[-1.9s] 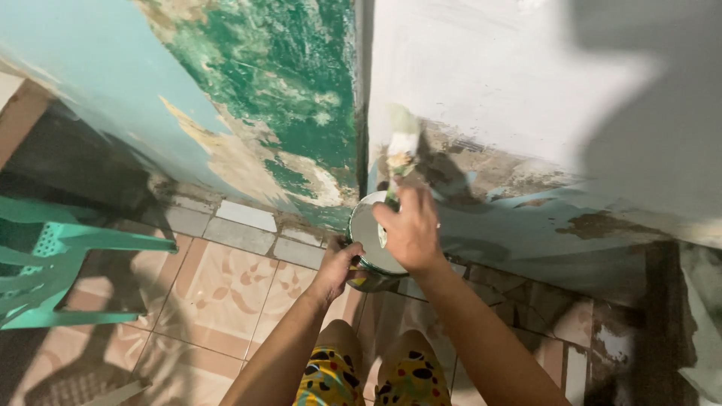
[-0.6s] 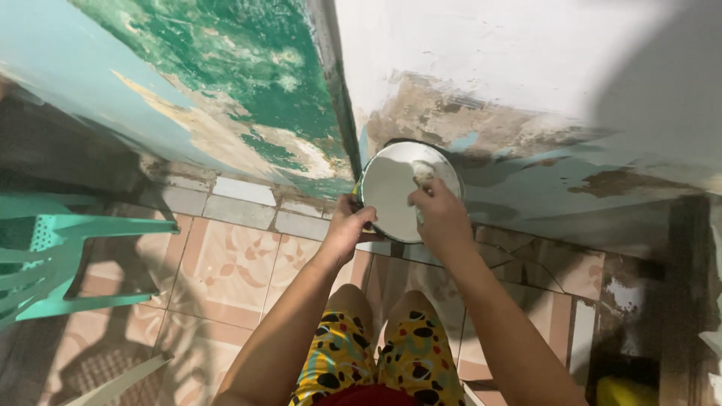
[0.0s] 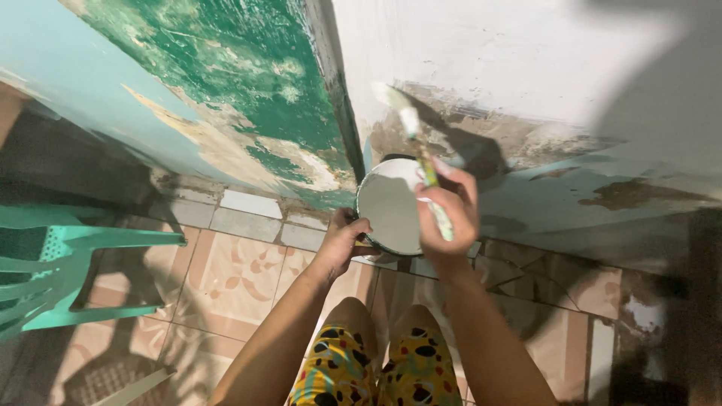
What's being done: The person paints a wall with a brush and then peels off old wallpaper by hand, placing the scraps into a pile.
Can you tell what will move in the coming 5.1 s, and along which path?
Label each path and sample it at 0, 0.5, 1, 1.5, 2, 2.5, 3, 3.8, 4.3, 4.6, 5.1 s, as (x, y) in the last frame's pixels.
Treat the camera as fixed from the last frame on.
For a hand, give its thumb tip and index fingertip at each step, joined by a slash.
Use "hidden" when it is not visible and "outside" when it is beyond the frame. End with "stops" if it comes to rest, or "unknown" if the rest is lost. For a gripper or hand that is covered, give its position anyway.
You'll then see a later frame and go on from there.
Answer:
paint can with white paint: (400, 208) (407, 222) (401, 224) (406, 224) (384, 218) (374, 230) (375, 228) (381, 231) stops
paintbrush: (420, 150) (608, 211) (422, 172) (530, 194) (449, 158) (410, 151) (344, 159) (360, 139) (479, 172) (367, 154) (362, 157)
left hand: (369, 224)/(361, 212) (368, 236)/(363, 225) (371, 238)/(364, 228) (370, 239)/(363, 229) (350, 237)/(344, 230) (341, 246)/(336, 239) (339, 246)/(333, 240) (345, 246)/(339, 237) (346, 248)/(341, 240) stops
right hand: (416, 193)/(420, 190) (580, 235)/(584, 238) (415, 203)/(419, 204) (506, 212)/(510, 215) (441, 189)/(441, 187) (400, 178)/(403, 181) (341, 198)/(339, 193) (357, 183)/(359, 182) (468, 201)/(476, 203) (368, 188)/(371, 194) (361, 192)/(362, 191)

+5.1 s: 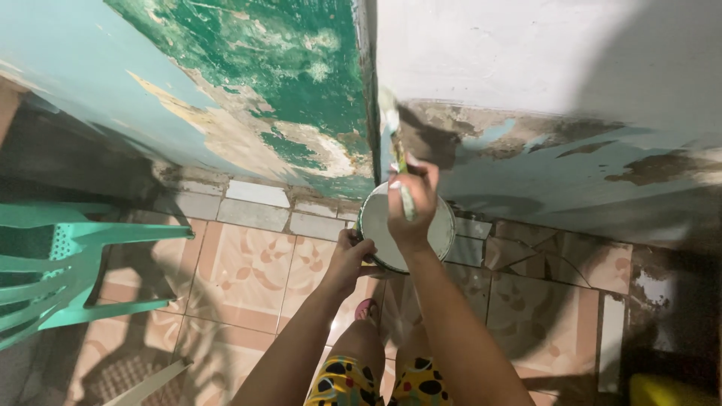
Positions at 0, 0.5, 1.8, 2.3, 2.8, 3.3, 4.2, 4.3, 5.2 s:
paint can with white paint: (406, 227) (405, 227) (391, 219) (396, 219) (398, 221) (398, 218) (409, 221) (408, 222) (441, 231)
paintbrush: (396, 147) (394, 138) (398, 111) (403, 137) (406, 135) (401, 121) (521, 169) (568, 182) (621, 180)
left hand: (372, 245)/(364, 237) (373, 244)/(365, 237) (363, 241)/(355, 229) (366, 240)/(357, 229) (367, 241)/(358, 232) (370, 240)/(361, 229) (377, 240)/(367, 230) (375, 242)/(366, 232) (405, 242)/(395, 232)
right hand: (395, 184)/(396, 183) (397, 176)/(403, 180) (434, 133)/(445, 133) (421, 146)/(432, 145) (432, 158)/(444, 154) (421, 163)/(434, 161) (507, 193)/(511, 200) (547, 207)/(552, 217) (602, 188)/(616, 191)

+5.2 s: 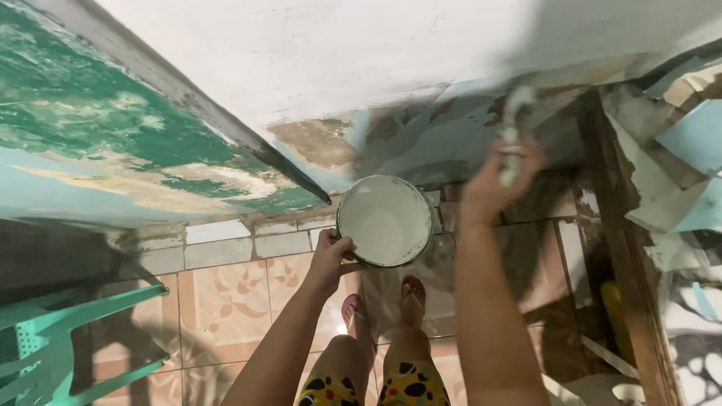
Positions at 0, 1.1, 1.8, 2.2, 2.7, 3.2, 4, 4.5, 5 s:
paint can with white paint: (385, 221) (397, 209) (423, 205) (433, 193) (469, 179) (478, 173) (481, 178) stops
paintbrush: (512, 130) (407, 159) (431, 190) (466, 186) (599, 119) (628, 109) (534, 129) (523, 131) (580, 119)
left hand: (353, 242)/(344, 236) (367, 230)/(358, 223) (397, 229)/(384, 217) (409, 216)/(395, 208) (437, 198)/(430, 195) (448, 190)/(441, 187) (455, 193)/(448, 190) (456, 190)/(444, 188) (460, 192)/(451, 189)
right hand: (500, 142)/(511, 141) (417, 181)/(422, 181) (434, 200)/(429, 187) (467, 196)/(465, 183) (578, 145)/(589, 146) (597, 134)/(608, 136) (537, 152)/(541, 151) (530, 157)/(533, 160) (569, 147)/(577, 149)

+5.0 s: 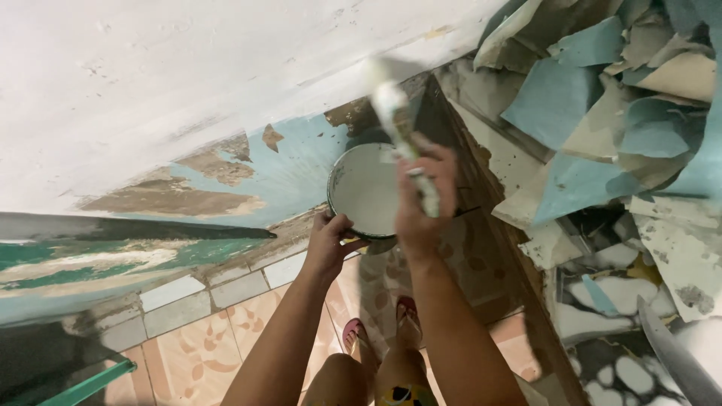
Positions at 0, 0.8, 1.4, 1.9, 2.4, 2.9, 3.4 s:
paint can with white paint: (376, 191) (383, 188) (357, 186) (361, 185) (357, 186) (358, 188) (374, 186)
paintbrush: (403, 130) (292, 175) (345, 136) (470, 83) (444, 86) (399, 109) (332, 139)
left hand: (347, 216)/(344, 211) (341, 208)/(341, 204) (330, 216)/(325, 213) (327, 215)/(323, 211) (325, 217)/(321, 212) (324, 217)/(320, 212) (338, 215)/(334, 209)
right hand: (402, 163)/(407, 164) (319, 213)/(319, 207) (332, 172)/(340, 169) (461, 118)/(467, 117) (421, 137)/(421, 144) (403, 133)/(412, 121) (343, 183)/(351, 182)

